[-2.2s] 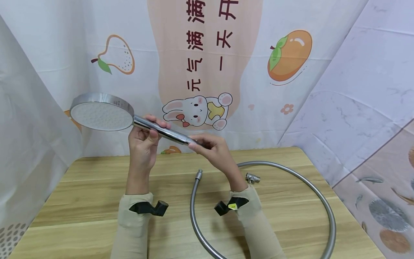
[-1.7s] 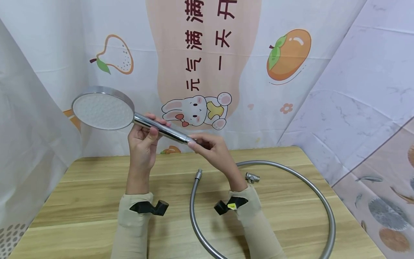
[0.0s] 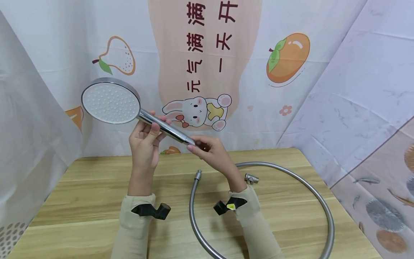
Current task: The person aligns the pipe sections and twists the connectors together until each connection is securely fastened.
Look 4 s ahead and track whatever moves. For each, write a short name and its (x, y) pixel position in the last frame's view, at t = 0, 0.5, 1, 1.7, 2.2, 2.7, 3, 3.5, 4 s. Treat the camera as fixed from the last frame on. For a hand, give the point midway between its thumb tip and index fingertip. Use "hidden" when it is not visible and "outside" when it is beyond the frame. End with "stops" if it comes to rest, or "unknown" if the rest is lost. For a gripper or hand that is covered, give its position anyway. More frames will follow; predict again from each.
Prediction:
chrome shower head: (132, 111) (122, 109) (123, 113) (109, 107) (100, 116) (98, 123) (98, 128) (98, 135) (99, 142)
flexible metal shower hose: (325, 207) (323, 207) (325, 207) (321, 212) (316, 221) (314, 216) (315, 212) stops
left hand: (152, 116) (145, 115) (145, 117) (131, 113) (120, 119) (116, 125) (115, 130) (115, 135) (115, 142)
right hand: (185, 146) (186, 149) (185, 145) (195, 141) (216, 153) (234, 163) (242, 170) (244, 175) (246, 180)

